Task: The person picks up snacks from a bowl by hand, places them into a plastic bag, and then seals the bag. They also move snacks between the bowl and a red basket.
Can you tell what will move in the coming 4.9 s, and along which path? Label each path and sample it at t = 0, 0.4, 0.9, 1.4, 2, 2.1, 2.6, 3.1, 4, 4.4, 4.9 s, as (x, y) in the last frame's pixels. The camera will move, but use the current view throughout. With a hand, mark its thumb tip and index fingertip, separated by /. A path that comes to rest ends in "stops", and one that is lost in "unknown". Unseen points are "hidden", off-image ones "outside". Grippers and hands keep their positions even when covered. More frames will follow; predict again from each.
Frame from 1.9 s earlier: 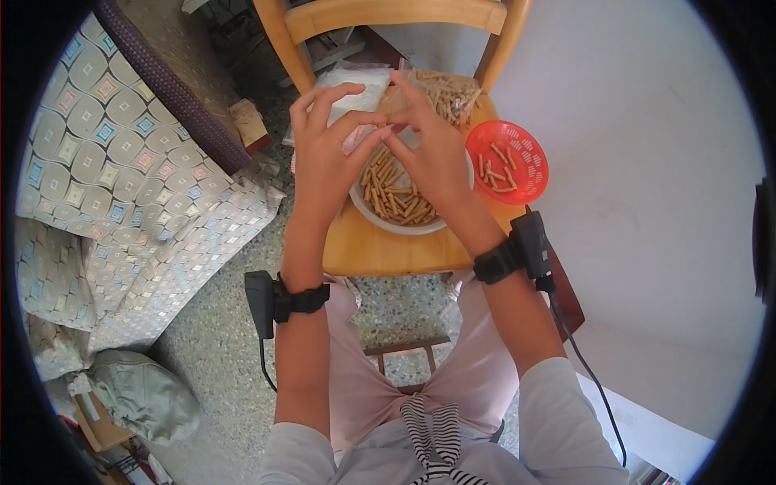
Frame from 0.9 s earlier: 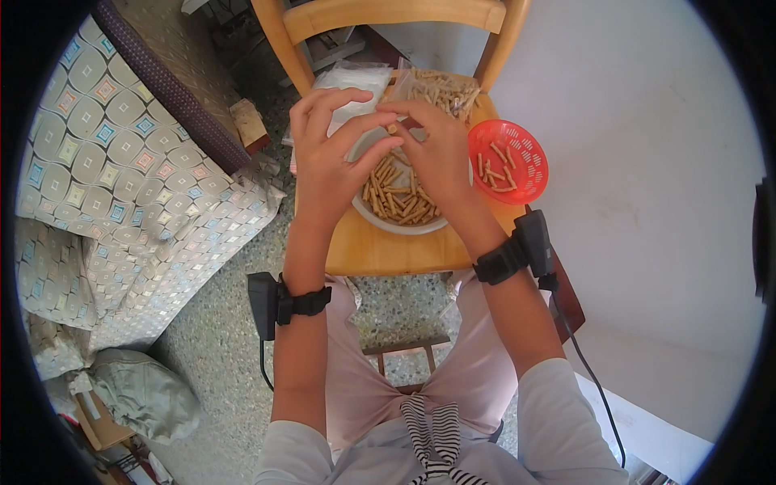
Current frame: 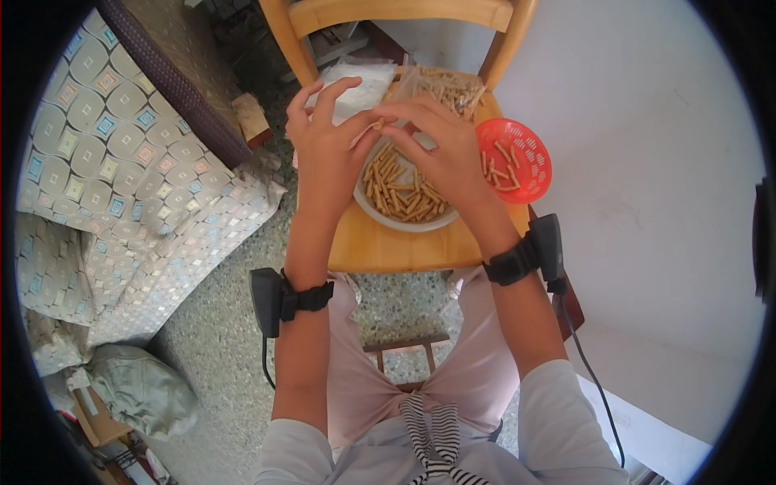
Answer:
tan snack stick: hidden hidden hidden hidden hidden hidden (376, 125) (373, 117) (367, 136) (361, 128) hidden
left hand: (375, 131)/(378, 117) (361, 125)/(361, 111) (363, 123)/(354, 114) (313, 138)/(302, 137) (314, 143)/(310, 133) (315, 145)/(311, 133) (360, 132)/(359, 118) (364, 128)/(359, 117) (364, 141)/(365, 126) (352, 129)/(346, 119) (307, 128)/(296, 127)
right hand: (387, 134)/(382, 118) (396, 125)/(398, 110) (382, 137)/(384, 124) (399, 202)/(391, 184) (396, 198)/(399, 187) (399, 194)/(402, 186) (379, 135)/(378, 123) (386, 129)/(389, 117) (374, 144)/(373, 131) (375, 143)/(375, 132) (393, 186)/(372, 167)

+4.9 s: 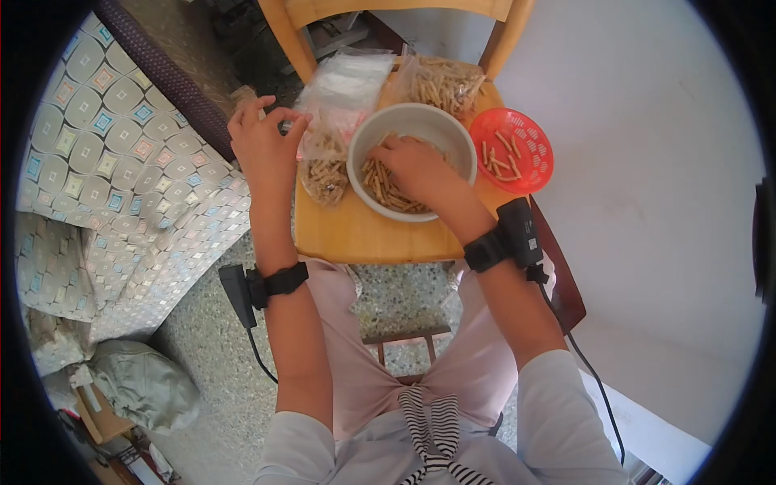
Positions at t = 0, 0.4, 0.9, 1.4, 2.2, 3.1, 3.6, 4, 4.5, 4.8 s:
tan snack stick: hidden hidden hidden hidden hidden hidden (381, 135) (379, 110) hidden hidden
left hand: (304, 118)/(294, 118) (313, 129)/(310, 124) (347, 116)/(345, 97) (368, 124)/(367, 113) (364, 125)/(362, 113) (338, 106)/(332, 102) (349, 114)/(343, 108) (369, 116)/(370, 101) (388, 123)/(383, 113) (354, 95)/(343, 90)
right hand: (392, 176)/(371, 157) (401, 172)/(398, 164) (388, 121)/(393, 112) (378, 119)/(379, 106) (386, 115)/(386, 106) (392, 154)/(389, 140) (396, 142)/(391, 139) (384, 121)/(385, 107) (384, 134)/(380, 121) (376, 136)/(370, 125)

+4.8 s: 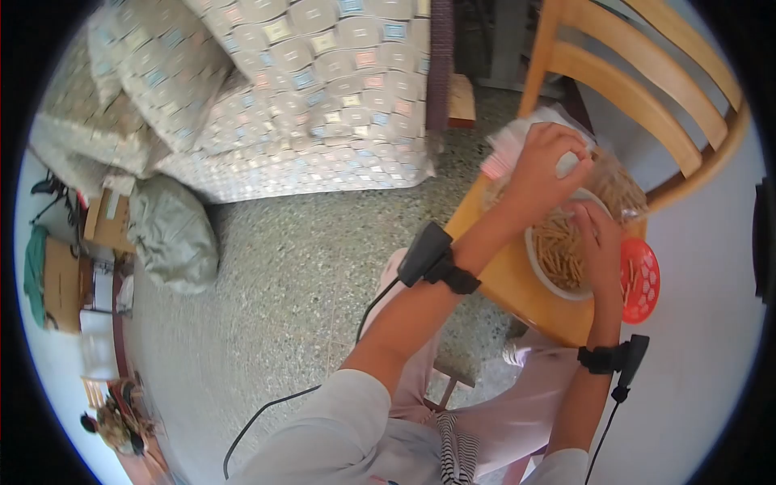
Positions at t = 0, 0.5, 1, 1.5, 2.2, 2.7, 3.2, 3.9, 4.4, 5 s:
left hand: (587, 172)/(581, 162) (528, 159)/(523, 157) (566, 173)/(561, 156) (590, 187)/(581, 185) (591, 211)/(594, 199) (587, 195)/(587, 186) (581, 199)/(584, 187) (533, 151)/(522, 152) (522, 163)/(508, 158) (540, 162)/(540, 152)
right hand: (573, 210)/(570, 196) (560, 233)/(557, 219) (581, 203)/(592, 195) (587, 199)/(592, 190) (594, 199)/(604, 178) (591, 203)/(596, 190) (594, 201)/(596, 190) (553, 224)/(554, 210) (551, 235)/(550, 229) (554, 239)/(556, 236)

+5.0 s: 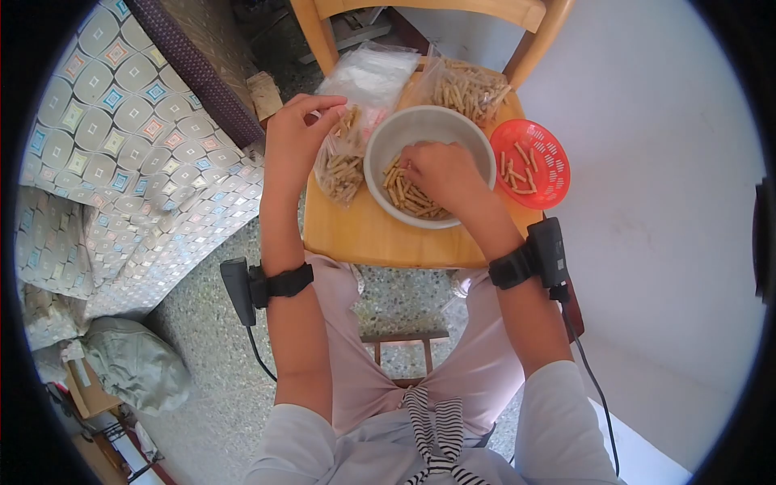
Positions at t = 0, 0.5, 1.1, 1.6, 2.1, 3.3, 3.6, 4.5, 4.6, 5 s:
left hand: (338, 113)/(337, 102) (329, 101)/(328, 92) (398, 124)/(394, 113) (398, 136)/(392, 125) (389, 125)/(384, 113) (398, 123)/(396, 111) (394, 128)/(393, 110) (335, 110)/(304, 67) (338, 108)/(321, 73) (372, 105)/(373, 83)
right hand: (410, 173)/(411, 168) (401, 156)/(405, 154) (396, 132)/(395, 102) (409, 130)/(407, 111) (416, 124)/(423, 112) (426, 121)/(432, 109) (407, 133)/(410, 121) (366, 151)/(352, 137) (390, 141)/(368, 127) (423, 179)/(415, 166)

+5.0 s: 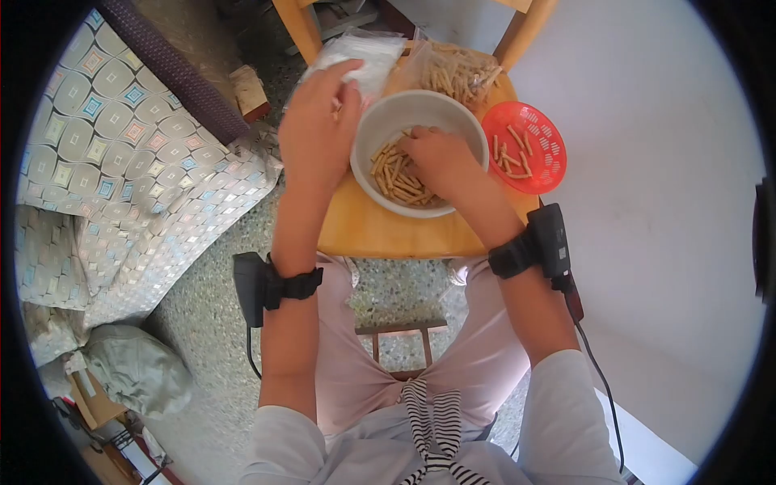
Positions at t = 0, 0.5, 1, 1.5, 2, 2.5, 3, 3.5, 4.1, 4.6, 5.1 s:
clear zip bag of snack sticks: (324, 142) (316, 128) (316, 128) (316, 128) (316, 128) (316, 128) (331, 152) (319, 157) (318, 156) (320, 163) (313, 158)
tan snack stick: hidden (404, 130) (384, 102) (378, 100) (380, 96) hidden hidden hidden hidden hidden hidden
left hand: (355, 91)/(354, 68) (390, 143)/(392, 122) (400, 120)/(394, 103) (391, 110)/(387, 91) (378, 108)/(373, 92) (354, 112)/(333, 81) (327, 102)/(323, 81) (314, 90)/(307, 71) (312, 93)/(322, 77) (305, 96)/(315, 97) (281, 109)/(292, 101)
right hand: (413, 166)/(404, 153) (406, 133)/(407, 127) (392, 107)/(395, 97) (389, 109)/(397, 98) (399, 111)/(396, 99) (393, 116)/(399, 109) (349, 123)/(357, 122) (325, 136)/(335, 135) (337, 134)/(330, 135) (332, 141)/(326, 137) (350, 122)/(349, 120)

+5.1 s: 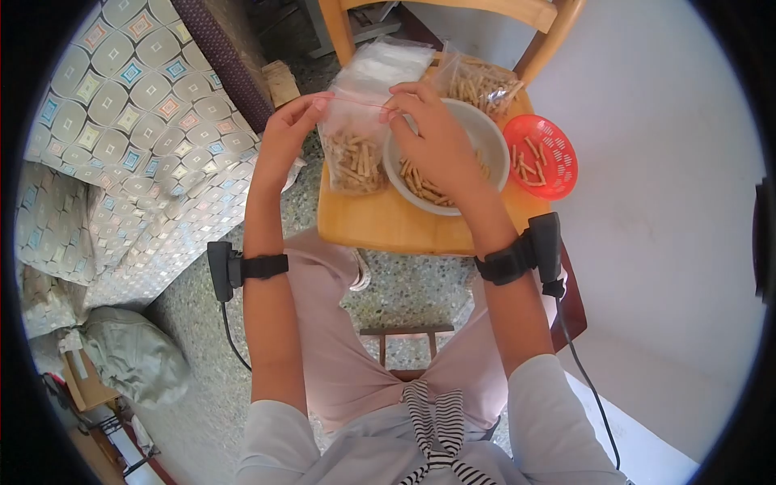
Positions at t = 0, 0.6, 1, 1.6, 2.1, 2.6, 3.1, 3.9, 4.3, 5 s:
clear zip bag of snack sticks: (355, 148) (352, 150) (353, 157) (351, 159) (351, 161) (350, 165) stops
left hand: (323, 102)/(331, 96) (318, 112)/(324, 111) (331, 120)/(333, 120) (331, 128)/(336, 122) (333, 126)/(334, 123) (343, 133)/(340, 124) (346, 132)/(343, 123) (333, 127)/(328, 124) (331, 131)/(327, 123) (324, 128)/(318, 124)
right hand: (391, 120)/(388, 118) (386, 122)/(379, 104) (361, 131)/(367, 116) (358, 131)/(366, 126) (357, 132)/(364, 127) (350, 136)/(359, 128) (350, 137)/(360, 131) (358, 147)/(367, 137) (361, 150)/(371, 142) (371, 157)/(381, 147)

